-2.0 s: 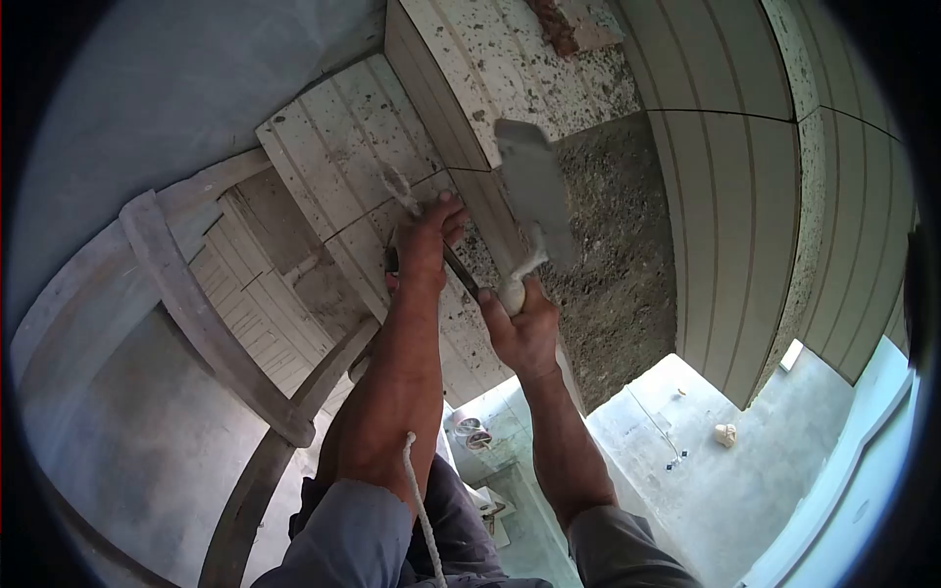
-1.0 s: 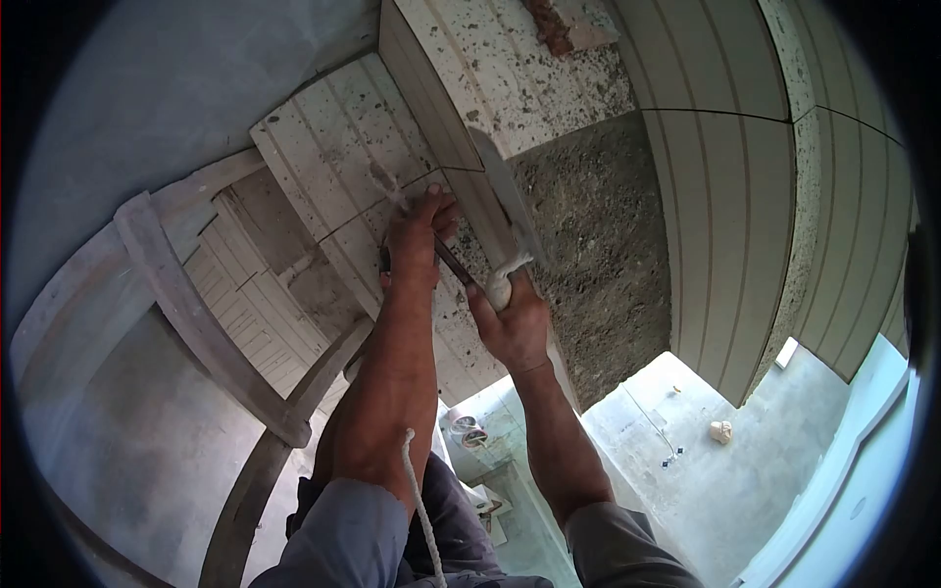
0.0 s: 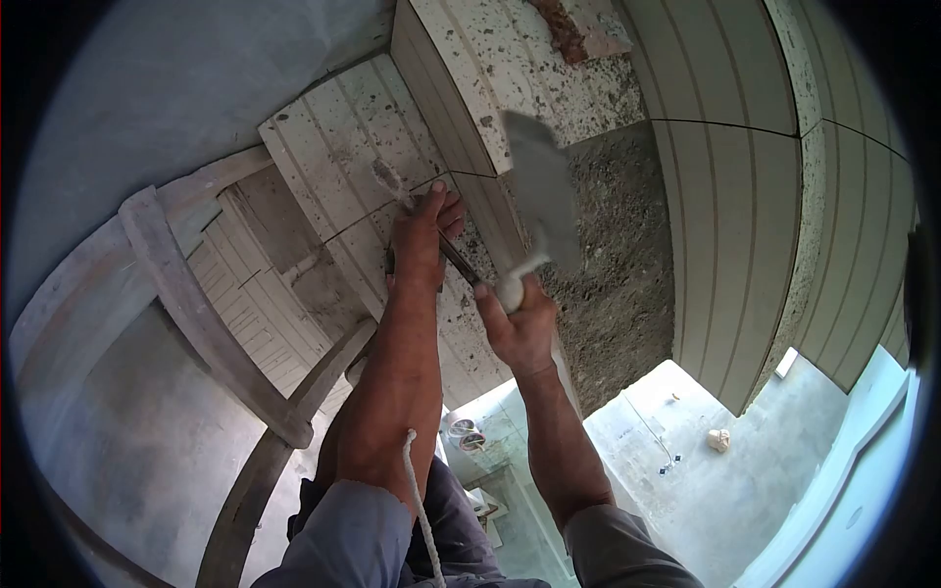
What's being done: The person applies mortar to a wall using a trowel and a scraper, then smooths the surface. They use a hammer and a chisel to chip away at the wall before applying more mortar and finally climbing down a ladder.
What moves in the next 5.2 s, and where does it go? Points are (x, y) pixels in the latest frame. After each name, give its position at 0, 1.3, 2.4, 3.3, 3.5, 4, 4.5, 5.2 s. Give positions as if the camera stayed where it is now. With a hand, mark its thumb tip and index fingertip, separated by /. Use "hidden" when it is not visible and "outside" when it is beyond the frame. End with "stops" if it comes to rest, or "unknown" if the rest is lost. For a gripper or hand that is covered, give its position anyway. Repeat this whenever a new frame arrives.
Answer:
metal trowel with pale handle: (544, 218) (557, 230) (541, 211) (555, 210) (541, 212) (551, 200) (554, 204) (614, 242)
steel masonry hatchet with dark handle: (435, 235) (439, 234) (443, 229) (443, 225) (438, 228) (443, 225) (436, 228) (413, 280)
left hand: (440, 185)/(442, 190) (448, 186)/(451, 191) (457, 181)/(453, 185) (458, 187)/(461, 190) (451, 185)/(451, 190) (461, 181)/(461, 186) (452, 186)/(454, 190) (417, 193)/(416, 207)
right hand: (483, 291)/(503, 282) (486, 306)/(503, 286) (483, 286)/(500, 284) (478, 283)/(492, 271) (461, 288)/(475, 279) (472, 269)/(489, 268) (473, 271)/(489, 268) (591, 329)/(604, 335)

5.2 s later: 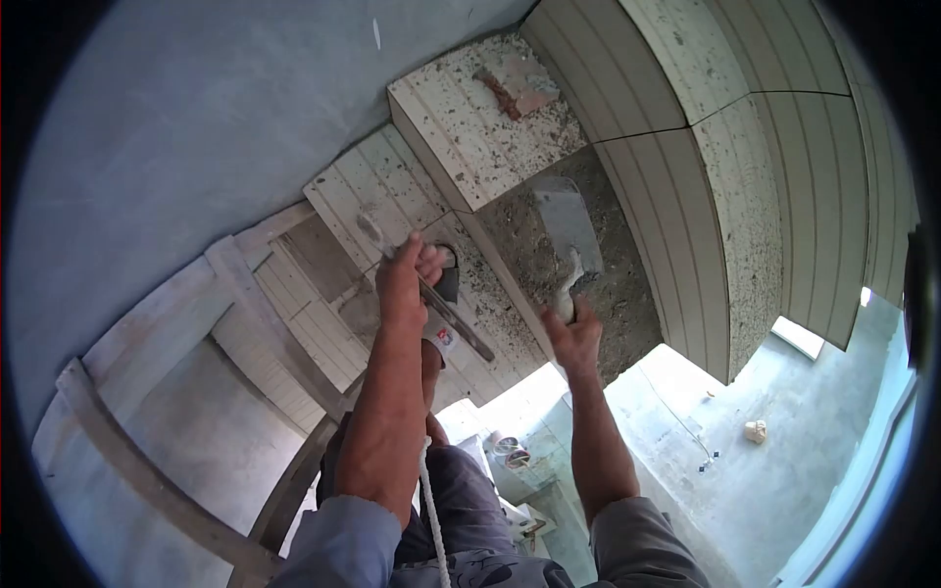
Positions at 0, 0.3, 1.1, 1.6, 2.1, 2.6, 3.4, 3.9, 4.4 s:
metal trowel with pale handle: (569, 245) (609, 245) stops
steel masonry hatchet with dark handle: (421, 285) (452, 310) (557, 289) (537, 287) (534, 282) (535, 279) (518, 297) (527, 286) (527, 287)
left hand: (416, 232)/(419, 240) (469, 270)/(460, 270) (516, 287)/(503, 283) (396, 180)/(407, 183) (399, 174)/(410, 178) (367, 184)/(385, 186) (385, 193)/(403, 195) (403, 182)/(417, 184) (394, 176)/(410, 181)
right hand: (547, 308)/(561, 312) (561, 325)/(589, 296) (549, 317)/(563, 310) (535, 306)/(553, 297) (532, 304)/(548, 295) (528, 307)/(545, 303) (518, 317)/(534, 311) (534, 302)/(546, 293) (539, 307)/(546, 298)

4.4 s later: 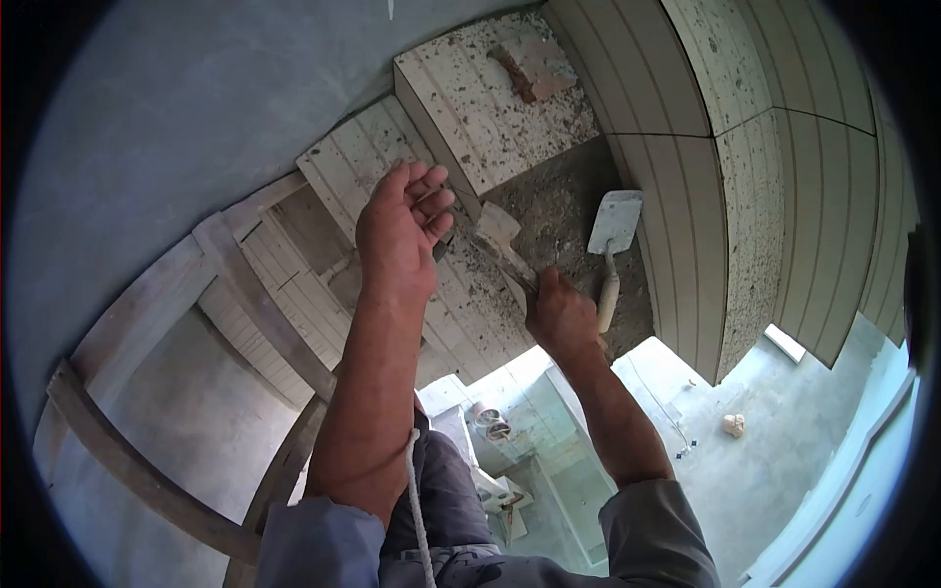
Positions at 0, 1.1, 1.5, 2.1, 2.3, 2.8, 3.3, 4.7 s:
steel masonry hatchet with dark handle: (529, 279) (549, 290) (549, 279) (541, 292) (545, 264) (554, 262) (551, 263) (582, 245)
left hand: (402, 163)/(418, 168) (408, 167)/(421, 172) (404, 167)/(420, 173) (403, 160)/(417, 166) (422, 163)/(434, 170) (422, 162)/(439, 167) (424, 160)/(436, 168) (478, 136)/(473, 144)
right hand: (540, 301)/(548, 292) (559, 302)/(566, 294) (565, 296)/(567, 285) (558, 298)/(563, 287) (564, 279)/(568, 273) (572, 278)/(575, 269) (568, 276)/(572, 269) (574, 229)/(565, 239)

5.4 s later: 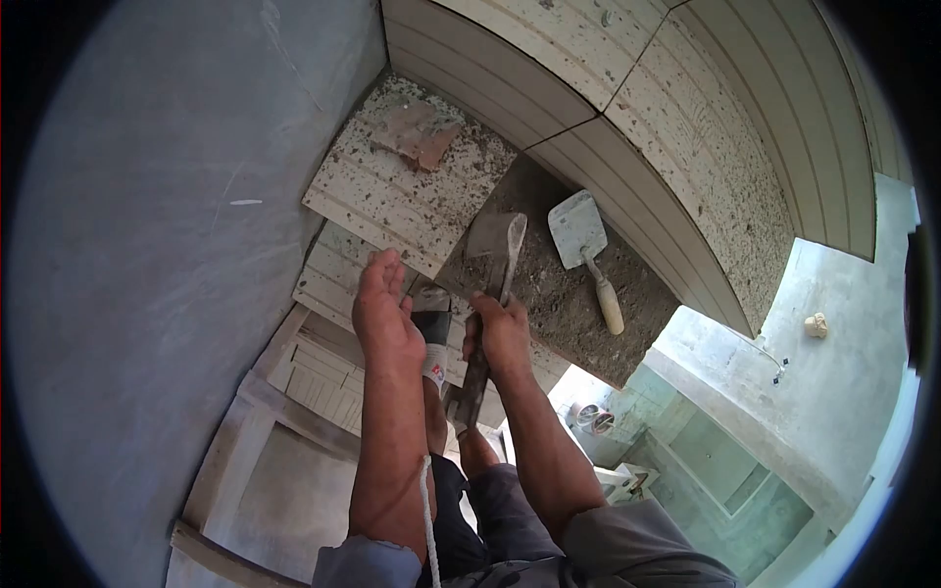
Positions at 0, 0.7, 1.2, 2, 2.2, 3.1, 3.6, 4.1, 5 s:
steel masonry hatchet with dark handle: (494, 301) (518, 306) (504, 301) (532, 298) (502, 299) (514, 294) (518, 296) stops
left hand: (380, 254)/(385, 251) (386, 259)/(394, 255) (396, 261)/(404, 257) (396, 265)/(402, 259) (400, 266)/(405, 260) (392, 264)/(402, 258) (390, 267)/(391, 263) (398, 270)/(390, 266) (408, 271)/(397, 267)
right hand: (478, 294)/(478, 304) (496, 303)/(490, 314) (485, 287)/(481, 302) (504, 290)/(497, 307) (482, 285)/(480, 301) (491, 287)/(489, 301) (491, 291)/(482, 313) (494, 294)/(482, 310) (501, 291)/(487, 315)

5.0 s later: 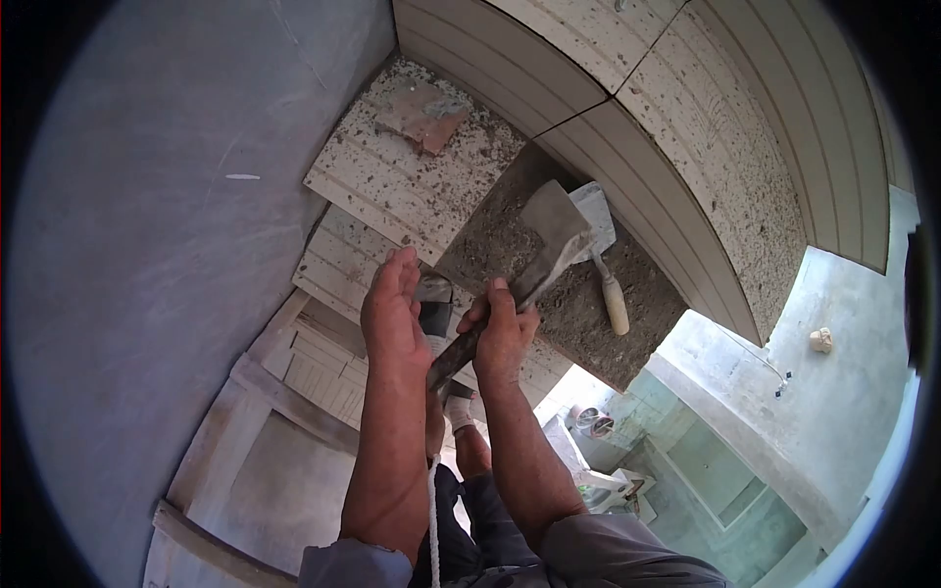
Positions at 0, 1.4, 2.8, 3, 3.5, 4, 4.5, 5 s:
steel masonry hatchet with dark handle: (526, 287) (484, 307) (511, 290) (536, 286) (511, 286) (494, 285) (506, 272) (521, 264)
left hand: (404, 254)/(395, 251) (387, 261)/(392, 254) (393, 255)/(398, 249) (387, 256)/(393, 250) (387, 254)/(402, 249) (391, 258)/(397, 249) (400, 260)/(409, 255) (403, 253)/(417, 247)
right hand: (502, 279)/(485, 304) (460, 296)/(454, 322) (487, 285)/(488, 304) (501, 283)/(498, 301) (483, 273)/(480, 290) (473, 269)/(467, 293) (490, 252)/(483, 279) (501, 248)/(497, 272)

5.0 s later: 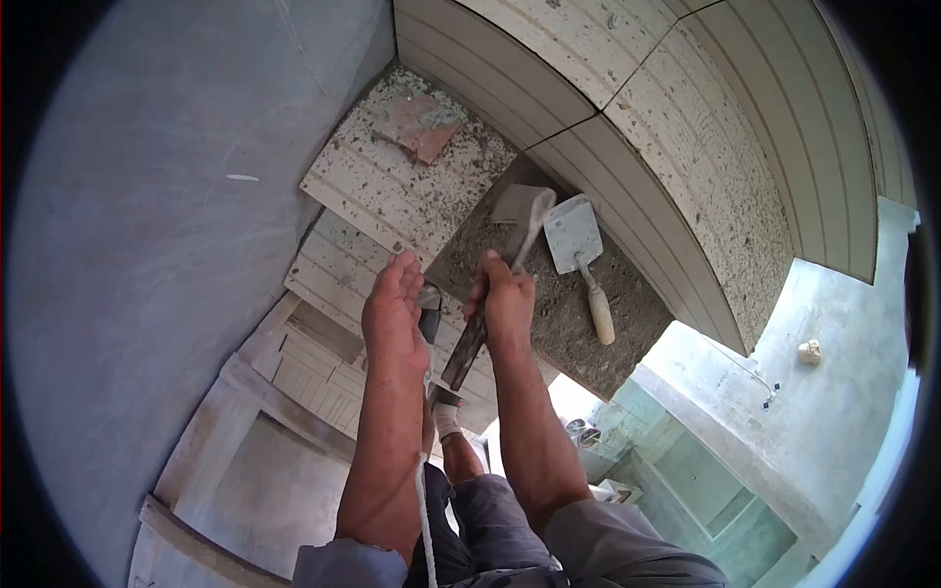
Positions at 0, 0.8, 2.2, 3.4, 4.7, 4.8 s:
steel masonry hatchet with dark handle: (509, 272) (499, 265) (500, 297) (503, 305) (503, 315) (508, 307)
left hand: (395, 258)/(408, 253) (391, 258)/(398, 254) (380, 258)/(387, 252) (374, 256)/(384, 251) stops
right hand: (490, 256)/(485, 279) (486, 243)/(476, 266) (495, 274)/(479, 291) (500, 282)/(484, 299) (497, 292)/(480, 309) (497, 289)/(480, 306)

